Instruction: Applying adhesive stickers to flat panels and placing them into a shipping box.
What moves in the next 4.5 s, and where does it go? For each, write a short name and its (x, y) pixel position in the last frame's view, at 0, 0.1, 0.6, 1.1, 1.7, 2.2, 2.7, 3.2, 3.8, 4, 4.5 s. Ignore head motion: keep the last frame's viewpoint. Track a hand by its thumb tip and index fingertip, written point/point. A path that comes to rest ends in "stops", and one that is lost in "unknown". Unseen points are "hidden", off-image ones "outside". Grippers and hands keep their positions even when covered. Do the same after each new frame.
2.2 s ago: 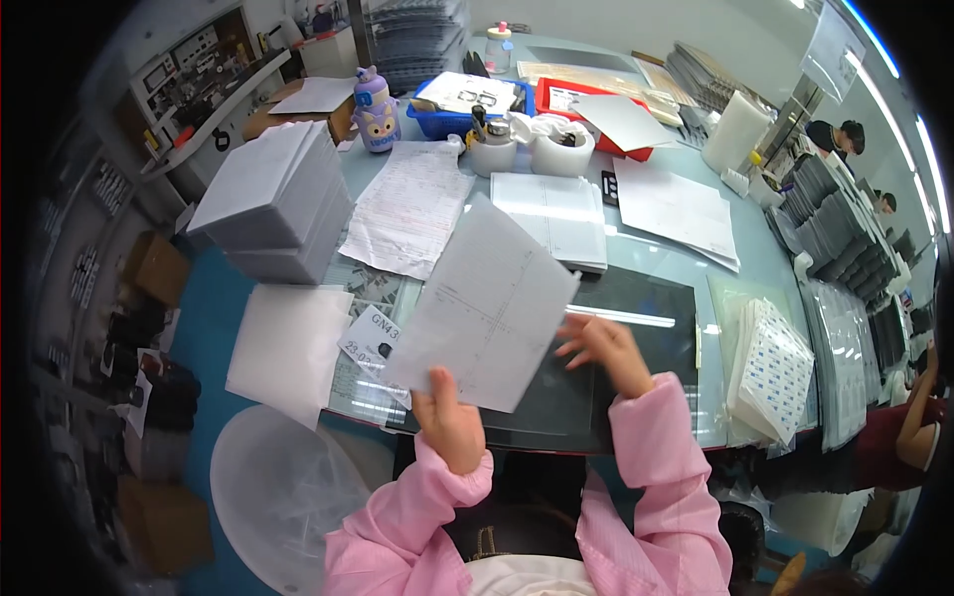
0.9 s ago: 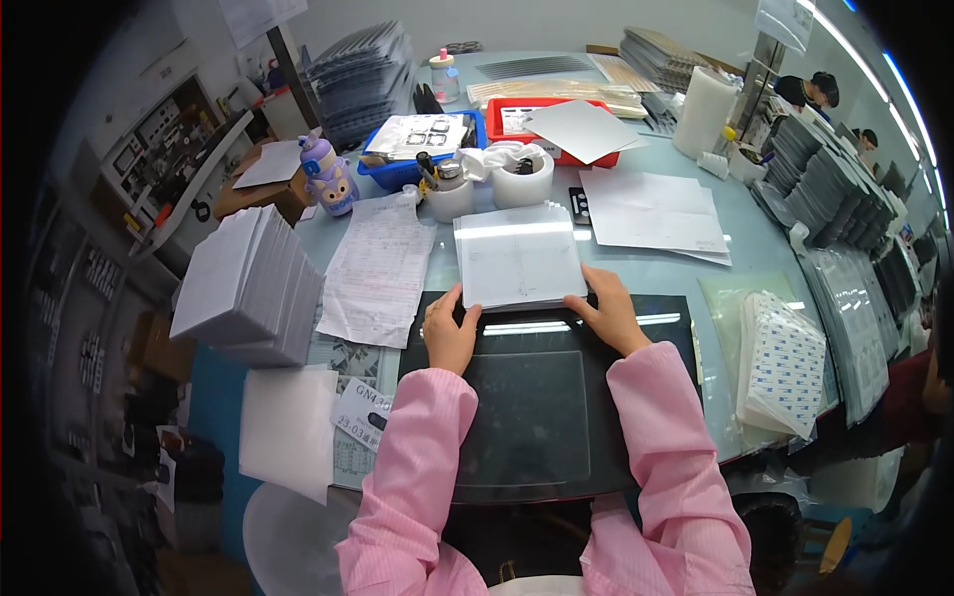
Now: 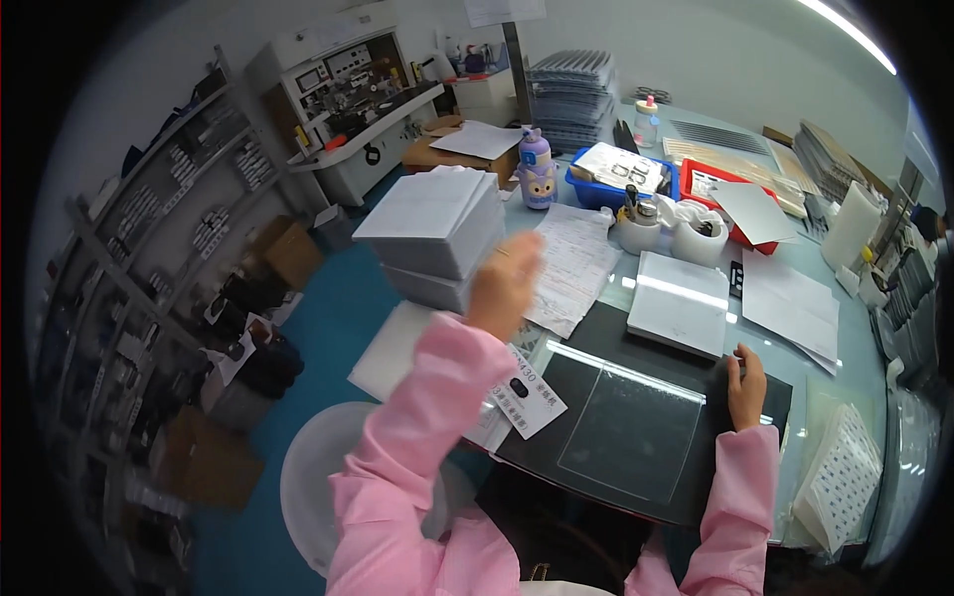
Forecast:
white square panel with crosshair scale: (422, 206) (422, 206) (425, 199) (422, 199) (442, 226) (625, 380) (647, 413) (637, 433) stops
left hand: (535, 260)/(536, 244) (464, 231)/(462, 222) (439, 231)/(434, 226) (436, 235)/(439, 233) (444, 273)/(462, 252) (623, 437)/(656, 424) (585, 445)/(581, 404) (575, 456)/(581, 431) stops
right hand: (731, 360)/(739, 346) (727, 362)/(733, 349) (712, 373)/(716, 359) (713, 374)/(716, 359) (718, 371)/(719, 358) (711, 375)/(681, 372) (709, 376)/(696, 367) (705, 381)/(691, 381) stops

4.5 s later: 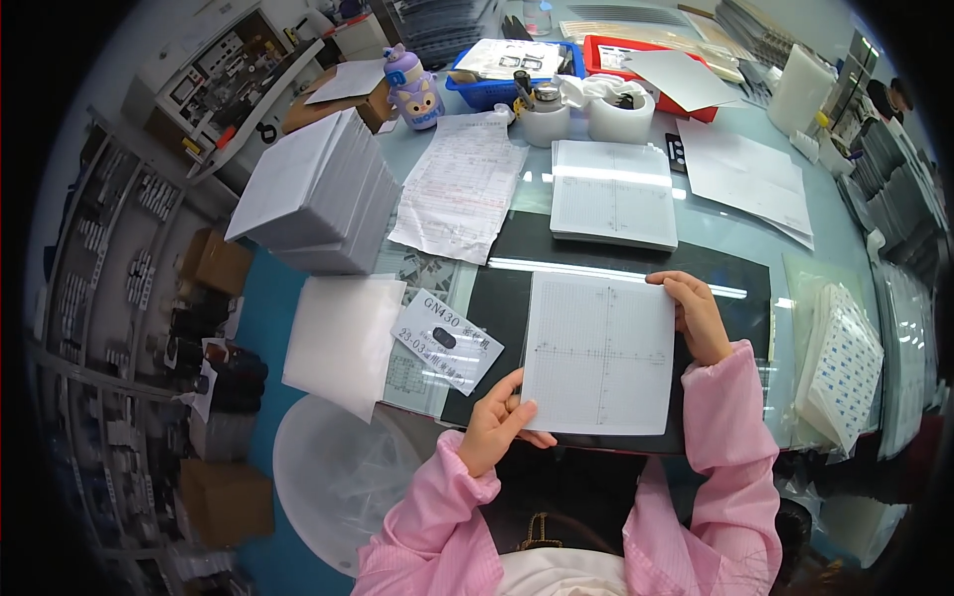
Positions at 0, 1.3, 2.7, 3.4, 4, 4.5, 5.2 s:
white square panel with crosshair scale: (599, 353) (599, 351) (624, 339) (636, 340) (578, 375) (584, 380) (651, 267)
clear protective film: hidden hidden hidden hidden (573, 363) (585, 388) (568, 442)
left hand: (532, 405)/(533, 368) (522, 396)/(529, 369) (547, 415)/(557, 416) (583, 423)/(604, 419) (644, 417)/(637, 421) (623, 433)/(613, 410) (501, 488)/(501, 490)
right hand: (669, 281)/(649, 284) (669, 275)/(649, 286) (681, 264)/(667, 267) (667, 273)/(658, 264) (657, 268)/(644, 289) (613, 276)/(641, 306) (736, 200)/(738, 215)

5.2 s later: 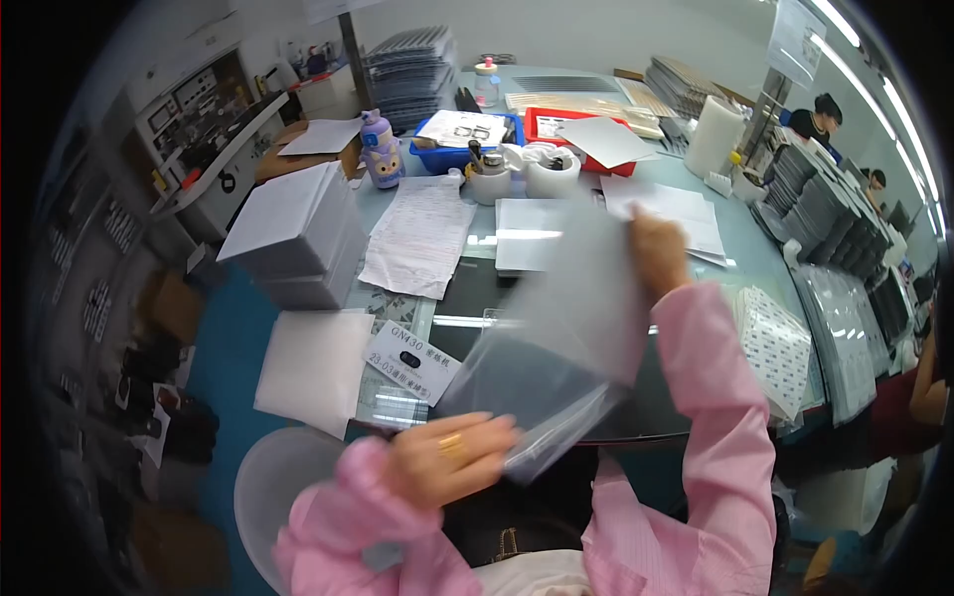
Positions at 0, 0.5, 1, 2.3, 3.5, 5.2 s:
white square panel with crosshair scale: (581, 291) (568, 329) (539, 355) (566, 340) (534, 373) (540, 365)
clear protective film: (529, 405) (331, 552) hidden hidden hidden hidden
left hand: (478, 453)/(479, 451) (288, 542)/(282, 541) (500, 429)/(498, 400) (503, 399)/(508, 385) (580, 464)/(601, 465) (586, 417)/(588, 374)
right hand: (645, 230)/(649, 243) (611, 264)/(621, 295) (581, 291)/(591, 324) (616, 280)/(595, 280) (562, 320)/(575, 327) (797, 354)/(807, 369)

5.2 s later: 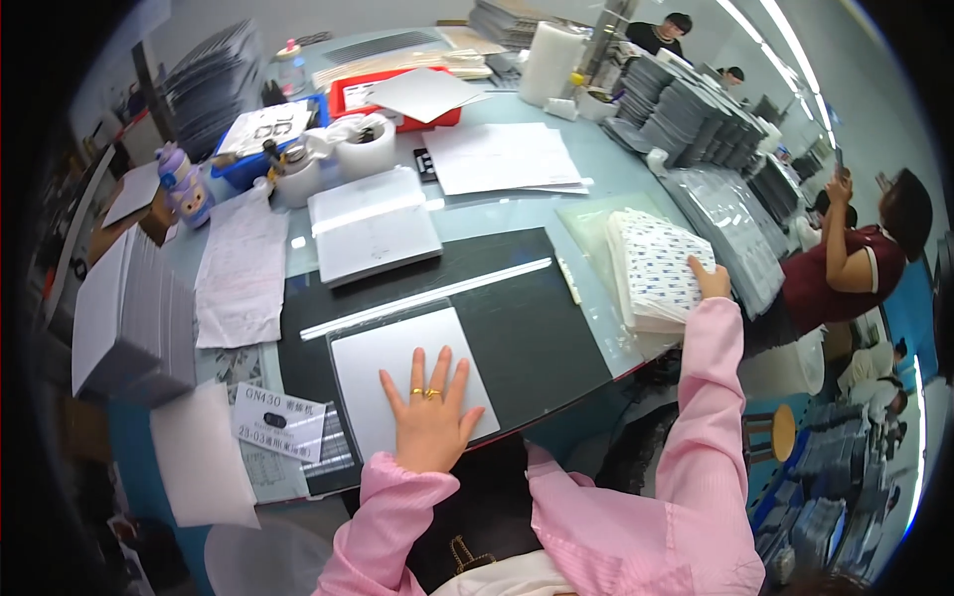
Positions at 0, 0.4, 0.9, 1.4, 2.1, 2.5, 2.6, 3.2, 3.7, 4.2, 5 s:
3M adhesive sheet with blue logos: (662, 265) (671, 267) (674, 244) (437, 465) (426, 473) (393, 479) (412, 383) (527, 191) (452, 299) (414, 360) (437, 373)
translucent white release liner: hidden hidden hidden hidden hidden hidden (325, 379) (150, 452) (209, 455) stops
right hand: (696, 259)/(710, 270) (701, 262)/(715, 265) (710, 235)/(708, 237) (472, 403)/(471, 402) (466, 418)/(465, 408) (462, 393)/(463, 386) (510, 328)/(513, 322) (650, 227)/(644, 224) (571, 300)/(582, 295) (472, 337)/(471, 291) (478, 359)/(478, 315)

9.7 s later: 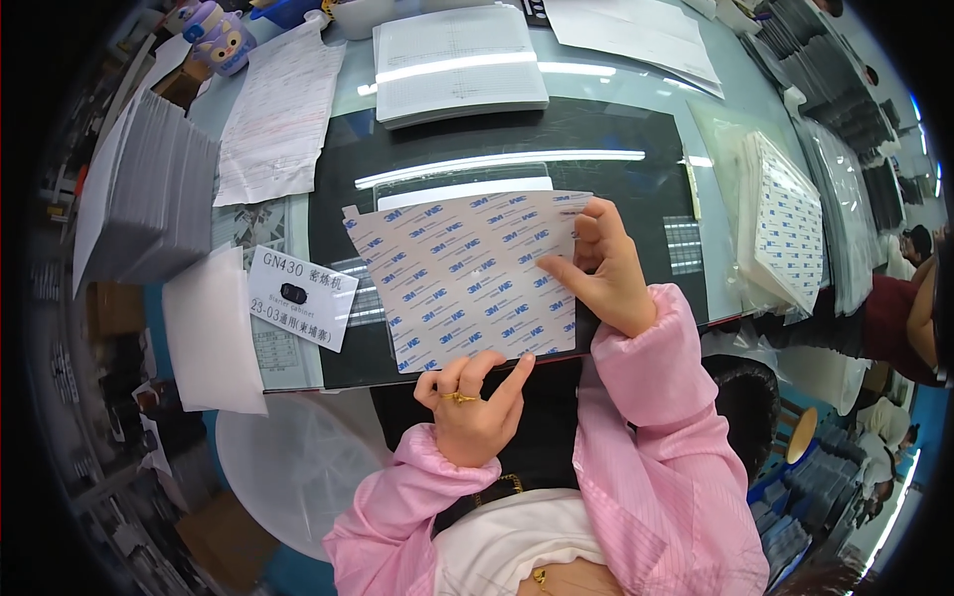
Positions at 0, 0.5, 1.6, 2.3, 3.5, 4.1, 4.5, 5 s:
white GN430 label card: (300, 297) (300, 297) (430, 393) (524, 207) (347, 271) (364, 349) (296, 309) (293, 312)
left hand: (508, 386)/(528, 361) (522, 387)/(543, 356) (459, 403)/(474, 387) (532, 226)/(549, 228) (370, 288)/(366, 291) (388, 369)/(382, 372) (329, 363)/(312, 311) (517, 368)/(534, 329)
right hand: (544, 265)/(563, 210) (547, 261)/(562, 210) (566, 241)/(569, 208) (612, 168)/(617, 130) (651, 166)/(658, 141) (647, 162)/(651, 139) (543, 165)/(547, 163) (557, 157)/(562, 175)

